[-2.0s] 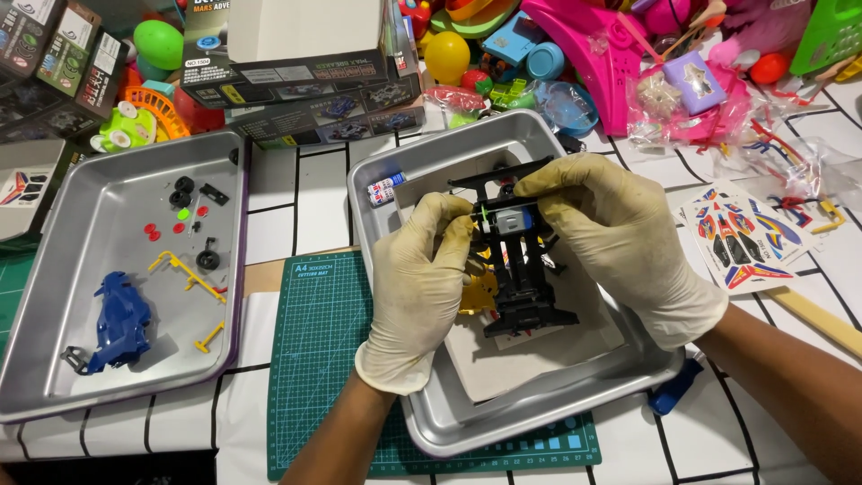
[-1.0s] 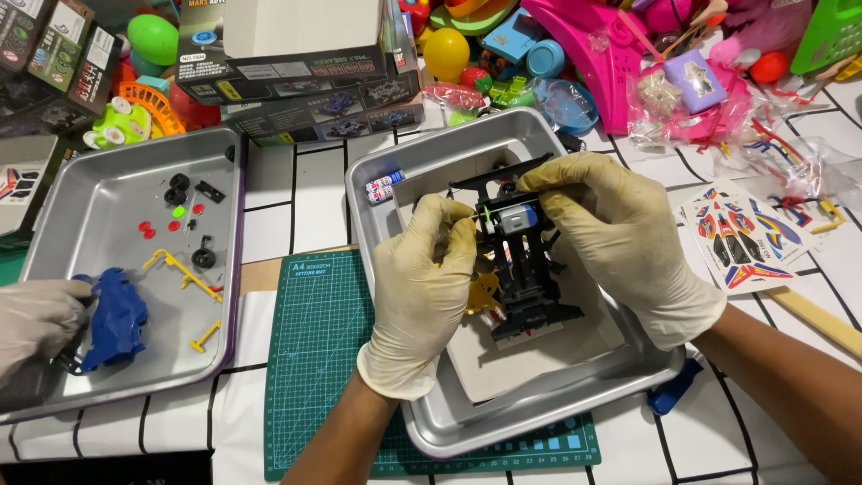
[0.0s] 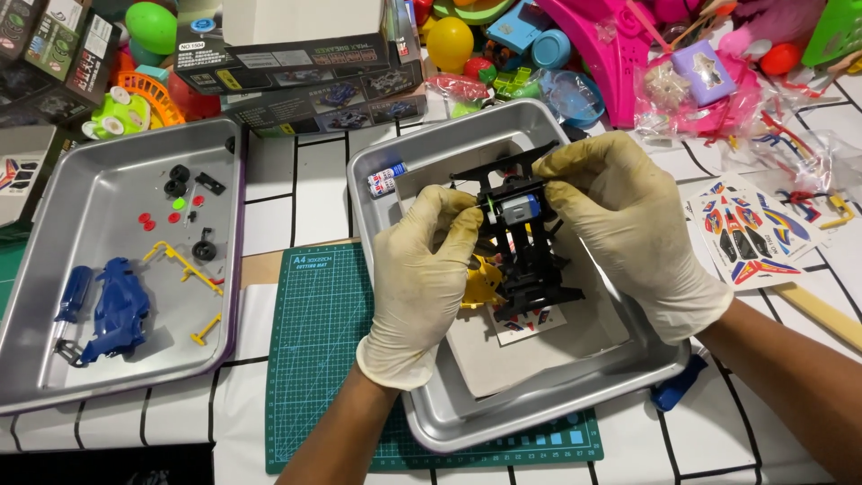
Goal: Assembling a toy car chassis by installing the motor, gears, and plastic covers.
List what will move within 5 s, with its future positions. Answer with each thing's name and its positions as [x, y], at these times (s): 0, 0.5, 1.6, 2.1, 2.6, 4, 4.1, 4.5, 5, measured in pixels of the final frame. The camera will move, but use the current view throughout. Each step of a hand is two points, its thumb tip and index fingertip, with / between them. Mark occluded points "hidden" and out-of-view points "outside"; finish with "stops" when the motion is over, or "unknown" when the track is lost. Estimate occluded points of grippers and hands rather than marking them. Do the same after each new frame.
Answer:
black toy car chassis with motor: [523, 236] [519, 234] [505, 234] [503, 231] stops
left hand: [479, 211]/[478, 210] [484, 220]/[477, 201] [479, 214]/[467, 181] [475, 211]/[462, 178] [474, 210]/[464, 176] [471, 208]/[460, 172] [465, 206]/[458, 170] [472, 212]/[468, 174] [472, 211]/[467, 171]
right hand: [549, 189]/[558, 163] [552, 187]/[550, 168] [549, 187]/[545, 188] [552, 178]/[544, 185] [539, 196]/[539, 178] [543, 188]/[540, 192] [544, 184]/[539, 189] [543, 193]/[537, 187] [548, 183]/[544, 193]

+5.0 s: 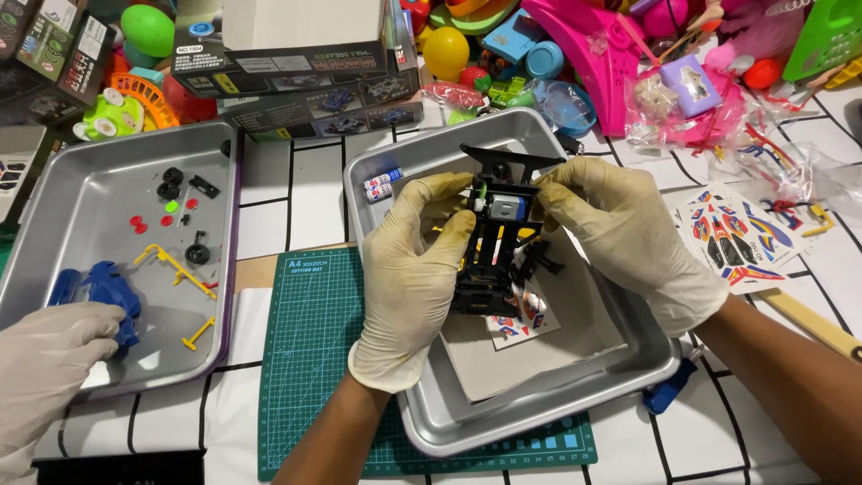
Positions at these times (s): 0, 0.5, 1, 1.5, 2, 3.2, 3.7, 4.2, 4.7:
right hand: [544, 188]/[540, 199] [539, 194]/[539, 193] [555, 176]/[536, 186] [537, 202]/[536, 192] [538, 197]/[534, 180] [540, 190]/[541, 202] [536, 196]/[539, 206] [539, 203]/[537, 185] [539, 187]/[536, 192]

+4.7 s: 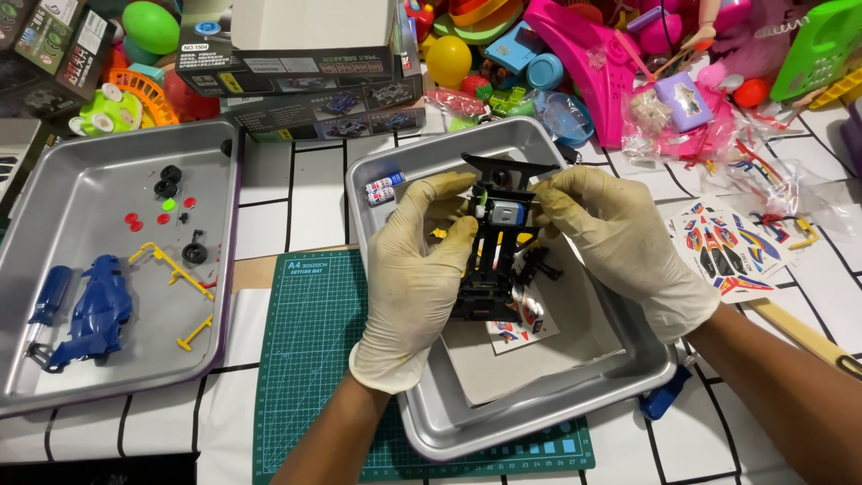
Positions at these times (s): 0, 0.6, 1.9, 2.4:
black toy car chassis with motor: [497, 241] [487, 255] [382, 199] [415, 208]
left hand: [472, 221]/[471, 177] [469, 210]/[458, 193] [351, 169]/[326, 147] [396, 176]/[378, 136]
right hand: [542, 194]/[538, 199] [540, 202]/[531, 205] [460, 222]/[453, 195] [455, 205]/[448, 202]

